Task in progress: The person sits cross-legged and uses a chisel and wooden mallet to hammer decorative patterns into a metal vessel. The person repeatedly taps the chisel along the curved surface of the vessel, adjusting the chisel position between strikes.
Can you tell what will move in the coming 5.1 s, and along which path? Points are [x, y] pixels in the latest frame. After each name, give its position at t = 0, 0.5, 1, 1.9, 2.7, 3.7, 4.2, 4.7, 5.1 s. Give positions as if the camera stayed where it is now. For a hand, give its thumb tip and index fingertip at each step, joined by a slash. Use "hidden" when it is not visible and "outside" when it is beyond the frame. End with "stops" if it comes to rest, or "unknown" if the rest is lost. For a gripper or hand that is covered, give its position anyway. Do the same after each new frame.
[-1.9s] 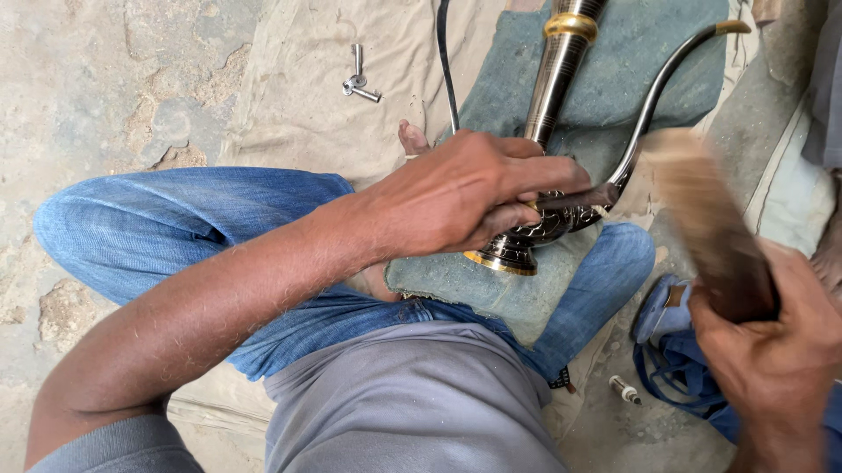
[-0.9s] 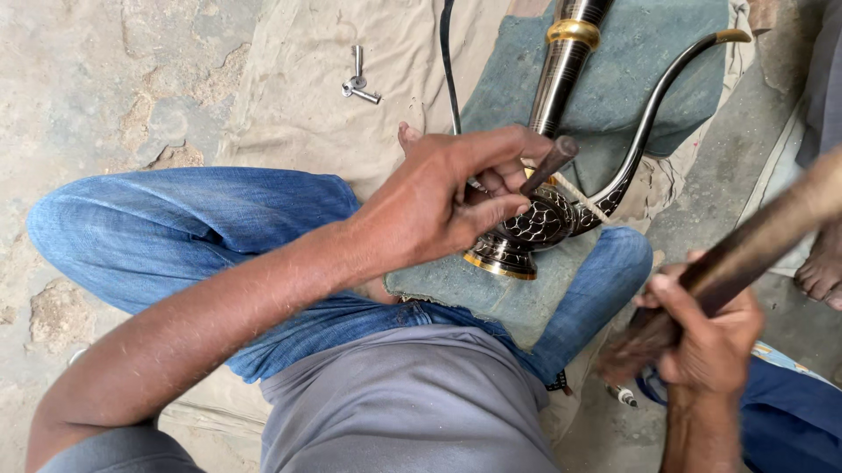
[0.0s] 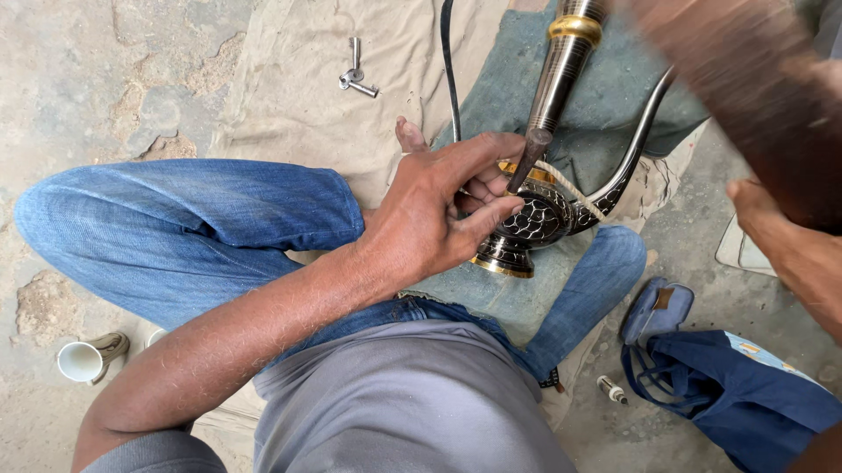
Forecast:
metal chisel: [526, 160] [515, 176] [542, 159] [428, 173] [499, 275] [478, 275] [477, 171] [583, 196] [604, 189]
wooden mallet stick: [756, 99] [729, 120] [812, 101] [841, 151] [672, 182] [643, 183] [651, 182] [700, 193] [716, 267]
left hand: [515, 210]/[525, 146] [520, 208]/[525, 153] [521, 200]/[551, 137] [458, 205]/[440, 173] [470, 290]/[501, 263] [465, 284]/[488, 264] [486, 224]/[489, 190] [563, 227]/[590, 178] [573, 221]/[634, 166]
right hand: [739, 215]/[748, 180] [740, 216]/[748, 218] [761, 226]/[767, 243] [709, 254]/[785, 207] [537, 249]/[560, 238] [525, 257]/[544, 243] [527, 258]/[548, 244] [559, 281]/[592, 260] [602, 307]/[632, 269]

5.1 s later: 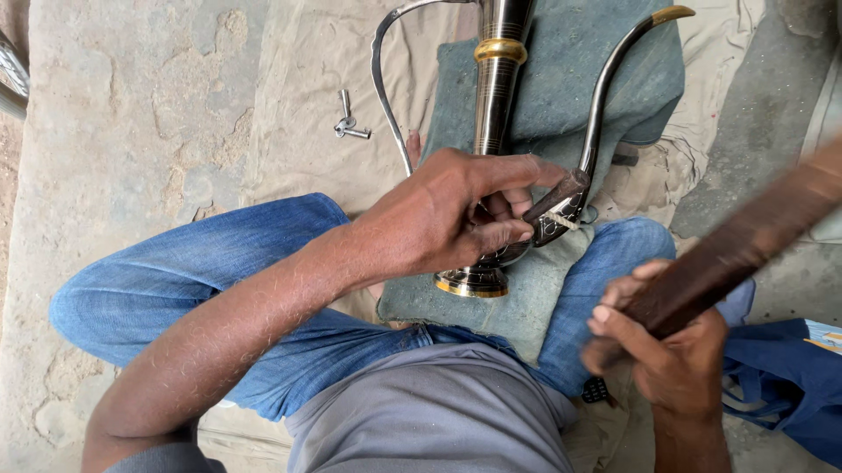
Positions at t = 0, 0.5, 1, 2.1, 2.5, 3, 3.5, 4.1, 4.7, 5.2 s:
metal chisel: [551, 200] [576, 233] [568, 226] [472, 210] [464, 214] [489, 212] [540, 187] [582, 228] [548, 189] [504, 180]
wooden mallet stick: [724, 256] [731, 310] [677, 254] outside [603, 157] [625, 178] [789, 268] [774, 288] [693, 187] [663, 127]
left hand: [530, 236]/[575, 172] [550, 241]/[604, 205] [533, 240]/[584, 205] [499, 233]/[472, 212] [494, 232]/[462, 208] [507, 239]/[479, 202] [529, 225]/[545, 162] [553, 241]/[618, 209] [519, 216]/[550, 162] [509, 227]/[499, 169]
right hand: [605, 315]/[629, 271] [625, 336]/[656, 301] [653, 330]/[676, 296] [772, 187]/[798, 131] [732, 215]/[728, 144] [710, 193]/[692, 144] [725, 256]/[767, 238] [681, 334]/[724, 322] [716, 252]/[736, 198] [712, 178]/[736, 146]

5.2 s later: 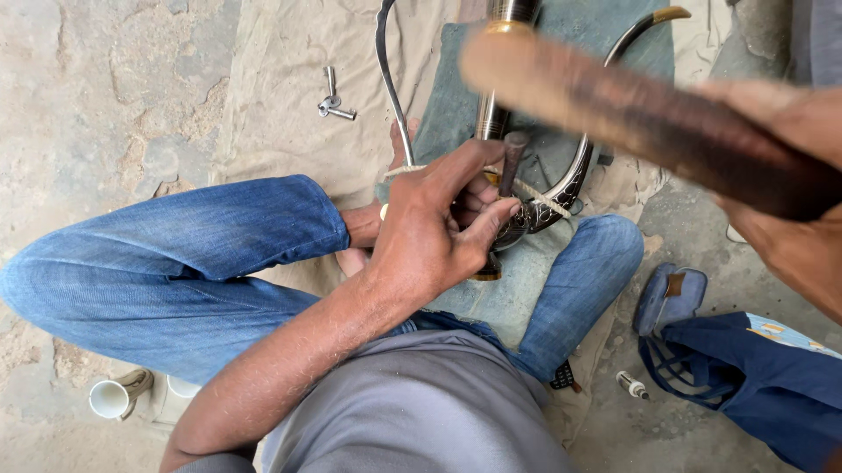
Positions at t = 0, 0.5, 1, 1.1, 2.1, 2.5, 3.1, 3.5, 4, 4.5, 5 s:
metal chisel: [510, 163] [493, 180] [562, 187] [568, 193] [508, 164] [547, 191] [566, 262] [397, 124] [369, 153] [348, 153] [390, 184]
wooden mallet stick: [651, 125] [673, 141] [736, 261] [695, 220] [767, 173] [663, 194] [700, 354] [576, 315] [537, 328] stops
white rope loop: [537, 194] [537, 194] [537, 194] [537, 194] [537, 194] [537, 194] [537, 194] [537, 194] [537, 194] [474, 159] [484, 159]
left hand: [512, 210]/[508, 151] [506, 203]/[491, 160] [536, 216]/[587, 160] [540, 214]/[596, 164] [507, 209]/[506, 151] [523, 221]/[552, 168] [553, 239]/[592, 251] [413, 173]/[408, 116] [394, 179]/[379, 147] [367, 166]/[362, 149] [414, 174]/[415, 154]
right hand: [694, 175]/[715, 147] [725, 211]/[739, 160] [651, 287]/[684, 261] [661, 285]/[688, 251] [717, 191]/[722, 136] [676, 252]/[691, 240] [632, 293]/[662, 299] [554, 323]/[572, 298] outside [540, 277]/[561, 248] [563, 212]/[576, 176]

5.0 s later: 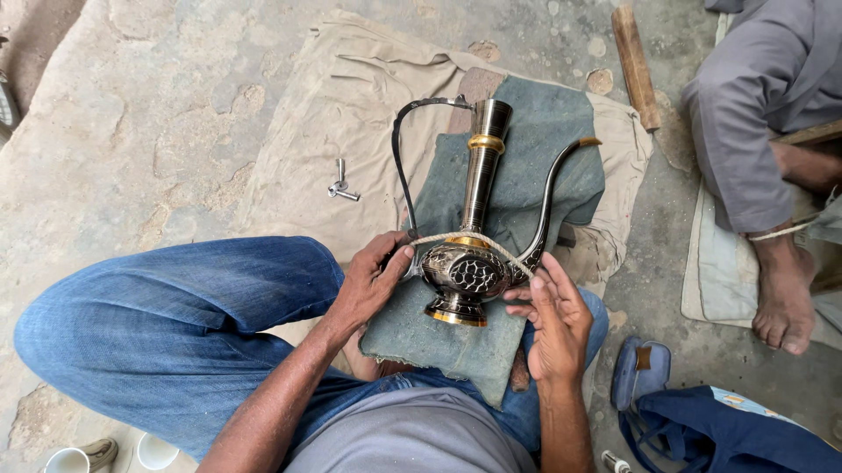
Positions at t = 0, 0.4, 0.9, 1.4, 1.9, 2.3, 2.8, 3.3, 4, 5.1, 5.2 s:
metal chisel: [392, 255] [374, 269] [420, 390] [481, 202] hidden hidden hidden [387, 309] [421, 253] [388, 252] [367, 275]
engraved metal ewer: [471, 234] [471, 234] [471, 234] [466, 251] [520, 232] [406, 212] [412, 265] [423, 269] [437, 256] [430, 226] [429, 227]
white rope loop: [471, 235] [464, 242] [490, 350] [519, 242] stops
left hand: [413, 247]/[414, 232] [407, 263]/[388, 241] [457, 376]/[468, 348] [503, 206]/[460, 190] [485, 245]/[498, 208] [379, 309]/[387, 295] [383, 353]/[395, 335] [406, 296]/[425, 273] [460, 246]/[429, 193] [406, 245]/[406, 218] [386, 258]/[387, 233]
right hand: [535, 283]/[544, 256] [517, 288]/[527, 271] [527, 313]/[527, 302] [511, 373]/[518, 350] [515, 355]/[516, 335] [508, 350]/[510, 330] [516, 356]/[520, 341] [524, 315]/[541, 290] [522, 284]/[536, 255] [437, 365]/[416, 368] [447, 365]/[421, 364]

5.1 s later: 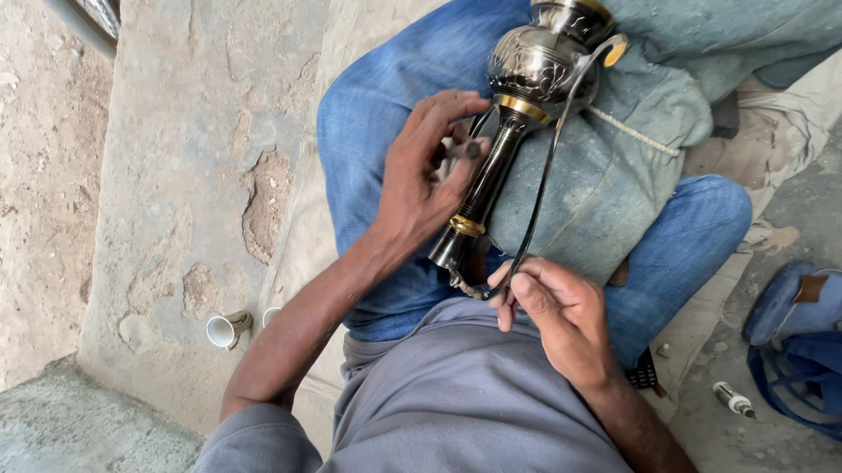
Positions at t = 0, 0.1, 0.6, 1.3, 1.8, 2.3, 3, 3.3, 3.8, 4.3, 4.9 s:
metal chisel: [463, 151] [436, 181] [450, 203] [492, 240] [499, 231] [493, 227] [504, 236] [518, 241] [518, 260] [470, 218] [486, 207]
wooden mallet stick: [618, 275] [618, 275] [618, 275] [707, 225] [692, 229] [634, 235] [598, 269] [606, 274] [628, 299] [721, 255] [641, 246]
left hand: [486, 140]/[485, 102] [460, 158]/[460, 125] [430, 214]/[450, 193] [484, 259]/[502, 229] [491, 254]/[505, 222] [484, 254]/[494, 217] [499, 260]/[507, 225] [517, 270]/[513, 235] [512, 274]/[518, 254] [468, 246]/[474, 205] [480, 240]/[484, 196]
right hand: [522, 284]/[497, 284] [533, 286]/[502, 282] [676, 234]/[682, 215] [684, 241]/[692, 198] [641, 310]/[679, 266] [626, 299]/[649, 246] [616, 315]/[635, 266] [605, 332]/[630, 284] [593, 353]/[616, 314] [653, 322]/[695, 286] [666, 342]/[688, 234]

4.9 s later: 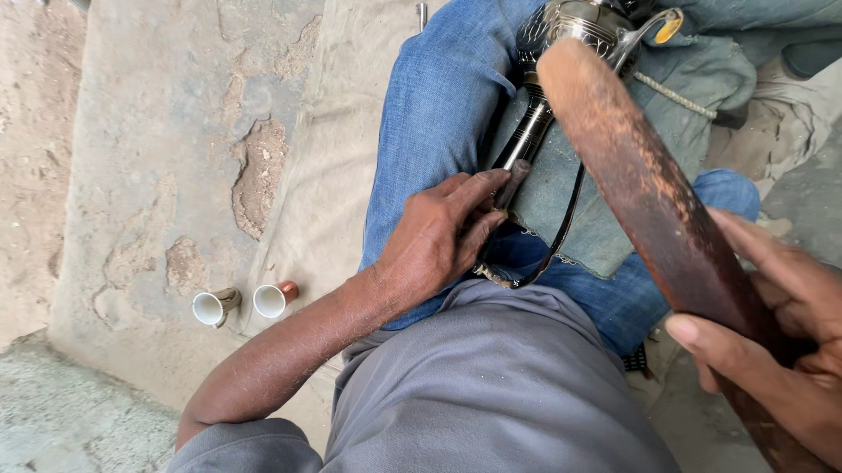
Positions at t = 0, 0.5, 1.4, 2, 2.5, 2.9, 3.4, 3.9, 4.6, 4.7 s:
metal chisel: [510, 185] [510, 201] [499, 212] [493, 220] [502, 197] [528, 199] [527, 208] [528, 194] [517, 194] [520, 182]
wooden mallet stick: [664, 230] [639, 260] [638, 275] [604, 253] [686, 235] [655, 261] [614, 269] [712, 235] [669, 280] [700, 228]
left hand: [502, 219]/[509, 173] [504, 222]/[519, 182] [497, 233]/[505, 199] [491, 241]/[486, 214] [493, 225]/[500, 192] [507, 220]/[533, 182] [508, 218]/[547, 192] [501, 212]/[529, 177] [504, 213]/[526, 180] [499, 212]/[518, 178]
right hand: [681, 324]/[708, 220] [647, 319]/[658, 218] [652, 337]/[650, 247] [638, 358]/[652, 263] [693, 344]/[733, 256] [686, 367]/[743, 269] [653, 364]/[693, 266] [724, 357]/[808, 261] [707, 314]/[714, 226] [726, 283]/[754, 190]

